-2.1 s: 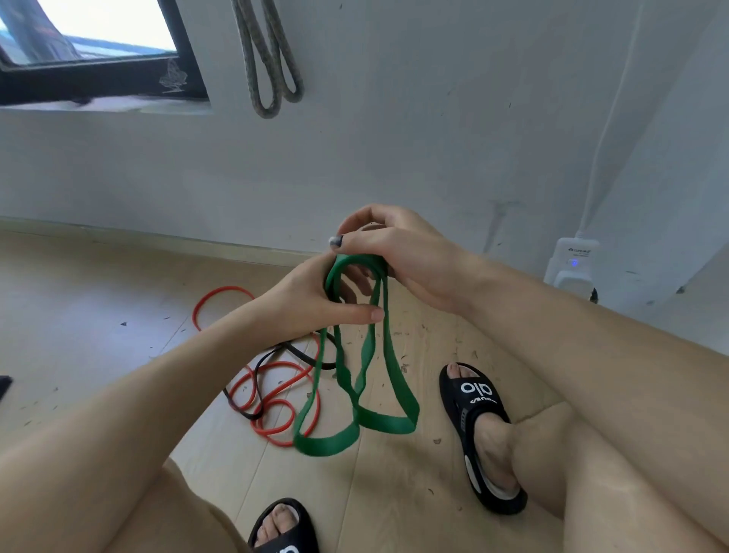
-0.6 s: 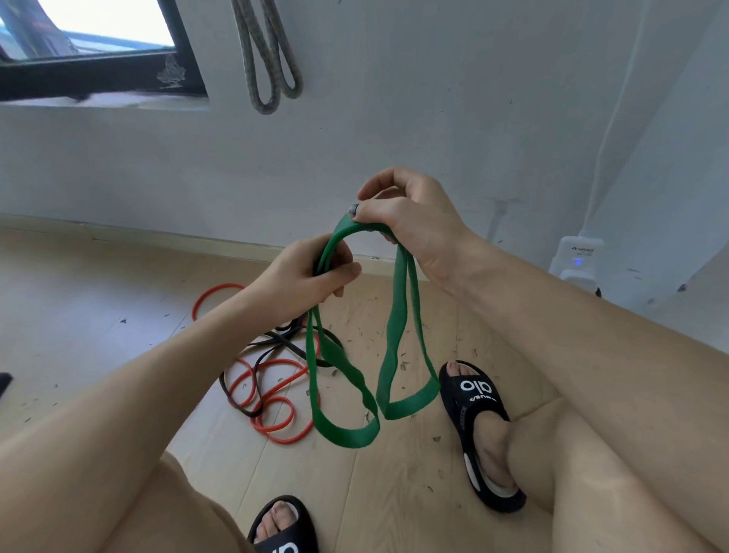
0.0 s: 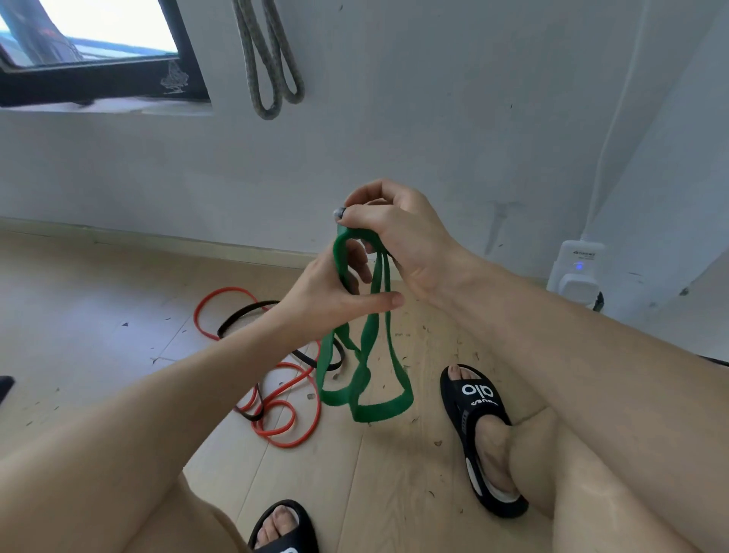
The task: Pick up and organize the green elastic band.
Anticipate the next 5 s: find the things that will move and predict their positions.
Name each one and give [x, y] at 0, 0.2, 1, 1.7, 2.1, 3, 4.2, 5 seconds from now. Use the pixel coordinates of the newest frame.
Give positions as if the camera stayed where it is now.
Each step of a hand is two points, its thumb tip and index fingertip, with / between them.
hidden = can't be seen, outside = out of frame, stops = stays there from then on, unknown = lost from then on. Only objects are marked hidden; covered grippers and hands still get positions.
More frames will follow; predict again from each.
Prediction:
green elastic band: [358, 236] [360, 237] [364, 273] [331, 323] [338, 289] [325, 274] [325, 265] [331, 262]
left hand: [403, 297]/[377, 258] [407, 290]/[386, 263] [391, 272]/[374, 274] [357, 291]/[354, 299] [370, 303]/[352, 270] [341, 297]/[336, 288] [342, 285]/[327, 281] [336, 298]/[327, 274]
right hand: [338, 217]/[346, 210] [333, 220]/[347, 212] [404, 209]/[431, 193] [321, 242]/[316, 234] [319, 207]/[333, 226] [322, 209]/[357, 243] [365, 205]/[399, 240] [296, 266]/[316, 264]

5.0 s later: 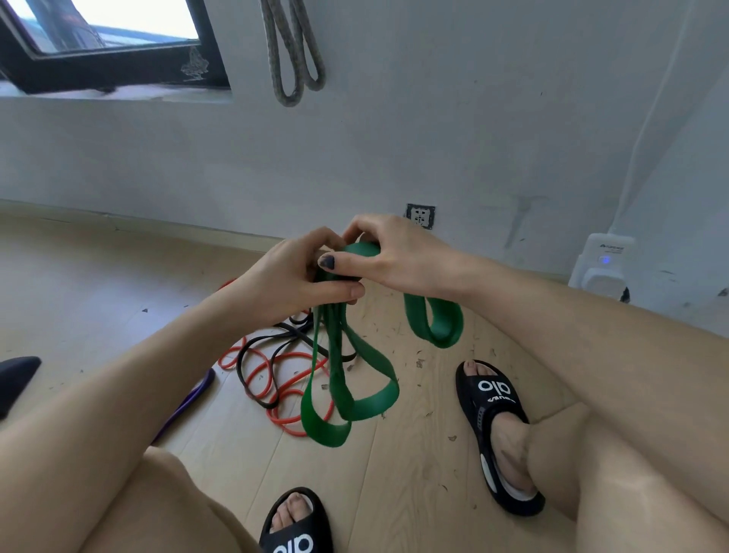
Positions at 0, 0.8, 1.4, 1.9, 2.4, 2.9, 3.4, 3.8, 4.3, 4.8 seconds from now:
green elastic band: [355, 253] [356, 261] [354, 252] [356, 245] [354, 244] [241, 335] [140, 477] [144, 501] [147, 496] [150, 503]
left hand: [360, 290]/[351, 265] [343, 303]/[363, 276] [368, 306]/[367, 265] [376, 293]/[368, 274] [352, 277]/[351, 270] [223, 354]/[200, 363] [107, 547]/[87, 551] outside outside/[99, 546] outside
right hand: [320, 256]/[339, 254] [333, 242]/[360, 229] [332, 227]/[362, 217] [333, 218]/[363, 211] [358, 209]/[386, 215] [309, 330]/[307, 336] [208, 423]/[205, 422] [206, 437]/[201, 437] [209, 430]/[198, 421] [193, 427]/[184, 431]

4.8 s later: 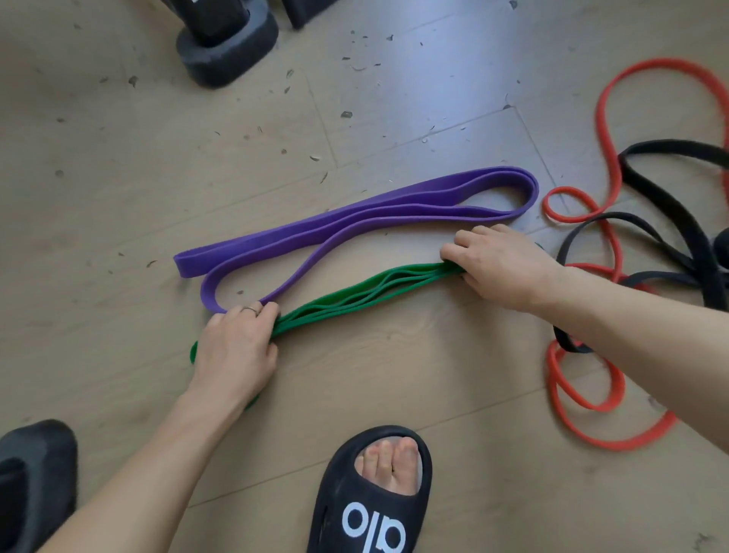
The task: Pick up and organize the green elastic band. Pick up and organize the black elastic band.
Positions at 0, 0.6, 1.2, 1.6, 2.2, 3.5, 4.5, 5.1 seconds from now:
green elastic band: [359, 296] [353, 304] [361, 304] [428, 296] hidden hidden hidden hidden
black elastic band: [691, 236] [691, 236] [691, 236] [691, 236] [712, 277] hidden outside outside
left hand: [261, 356]/[264, 331] [234, 386]/[235, 342] [266, 372]/[230, 319] [386, 324]/[376, 288] [561, 340]/[587, 314] unknown
right hand: [457, 266]/[442, 255] [446, 282]/[440, 248] [444, 290]/[432, 252] [520, 276]/[524, 249] [583, 361]/[578, 344] unknown

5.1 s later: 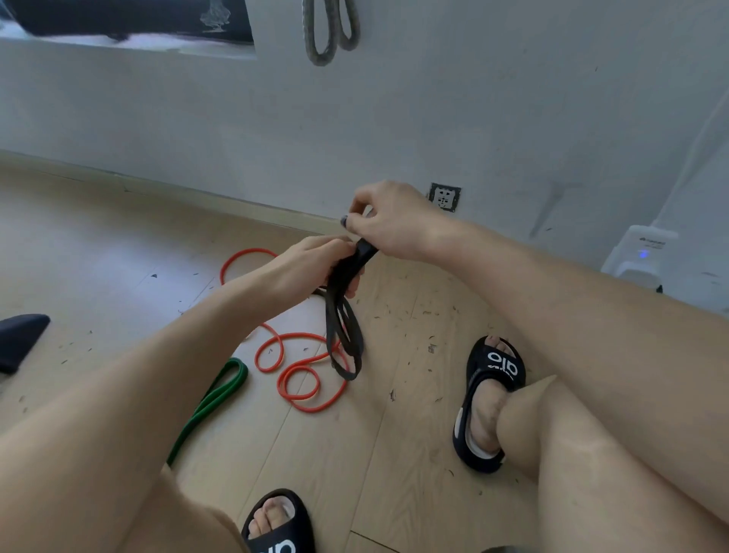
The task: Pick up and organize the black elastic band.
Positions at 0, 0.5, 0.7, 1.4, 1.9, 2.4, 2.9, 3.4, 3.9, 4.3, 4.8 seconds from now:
black elastic band: [338, 299] [366, 289] [387, 295] [368, 305] [358, 293] [357, 294] [360, 272] [378, 279] [392, 255] [374, 261] [395, 242]
left hand: [352, 243]/[362, 274] [384, 236]/[406, 268] [402, 249]/[418, 274] [408, 248]/[416, 281] [394, 246]/[406, 275] [383, 249]/[401, 276] [381, 252]/[390, 276] [413, 245]/[416, 281] [404, 242]/[399, 277] [399, 224]/[400, 270] [396, 223]/[395, 259]
right hand: [342, 213]/[350, 224] [419, 196]/[431, 210] [434, 198]/[443, 210] [391, 216]/[405, 256] [436, 191]/[445, 211] [376, 230]/[386, 258] [425, 181]/[438, 198] [395, 217]/[412, 259] [436, 209]/[453, 242] [387, 214]/[416, 252] [412, 195]/[405, 251]

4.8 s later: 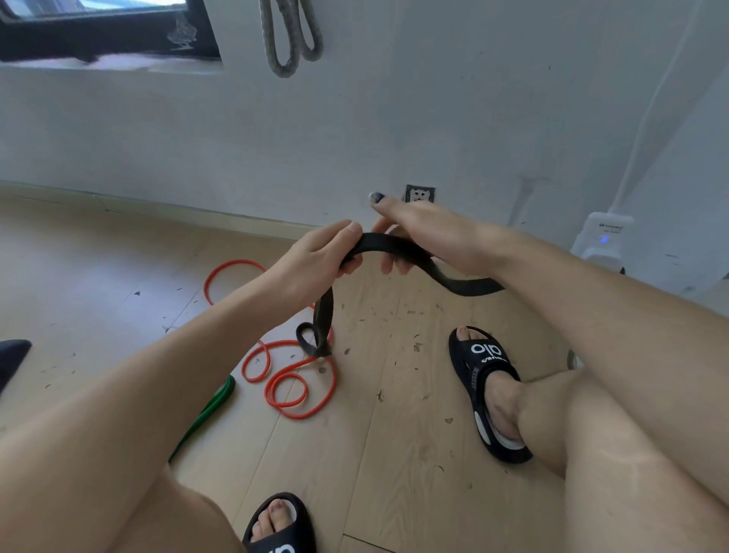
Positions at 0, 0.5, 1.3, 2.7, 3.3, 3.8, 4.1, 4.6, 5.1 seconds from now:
black elastic band: [364, 243] [355, 260] [358, 245] [370, 241] [376, 239] [363, 251] [387, 236] [389, 231] [417, 276]
left hand: [357, 224]/[361, 259] [352, 246]/[354, 288] [346, 233]/[356, 274] [356, 239]/[356, 282] [357, 234]/[355, 283] [345, 233]/[361, 277] [349, 238]/[350, 279] [341, 251]/[350, 295] [351, 242]/[354, 273]
right hand: [370, 196]/[370, 251] [353, 221]/[386, 244] [363, 188]/[388, 207] [371, 215]/[400, 241] [363, 216]/[399, 242] [340, 224]/[374, 261] [371, 210]/[404, 246] [373, 212]/[407, 235] [350, 246]/[375, 273]

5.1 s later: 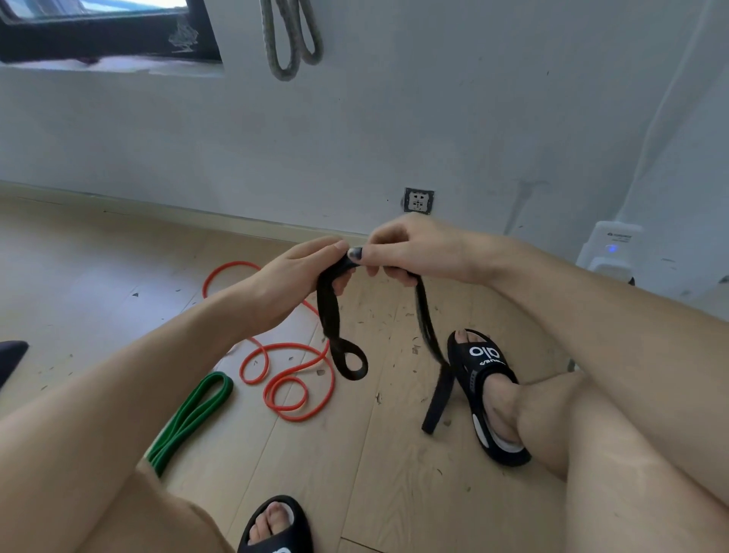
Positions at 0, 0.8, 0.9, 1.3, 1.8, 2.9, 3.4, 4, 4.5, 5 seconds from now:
black elastic band: [416, 279] [433, 275] [434, 272] [439, 263] [422, 274] [435, 273] [424, 294] [443, 286] [435, 288] [429, 306]
left hand: [350, 245]/[353, 276] [332, 260]/[345, 281] [333, 255]/[351, 273] [339, 262]/[344, 287] [350, 257]/[365, 278] [345, 285]/[360, 297] [348, 285]/[363, 300] [338, 283]/[354, 289] [342, 280]/[346, 281] [345, 278]/[335, 266]
right hand: [350, 249]/[374, 276] [372, 246]/[397, 265] [374, 242]/[401, 259] [386, 242]/[411, 258] [364, 250]/[381, 265] [377, 247]/[403, 264] [360, 275]/[382, 294] [382, 253]/[401, 277] [378, 247]/[400, 274] [363, 260]/[379, 285]

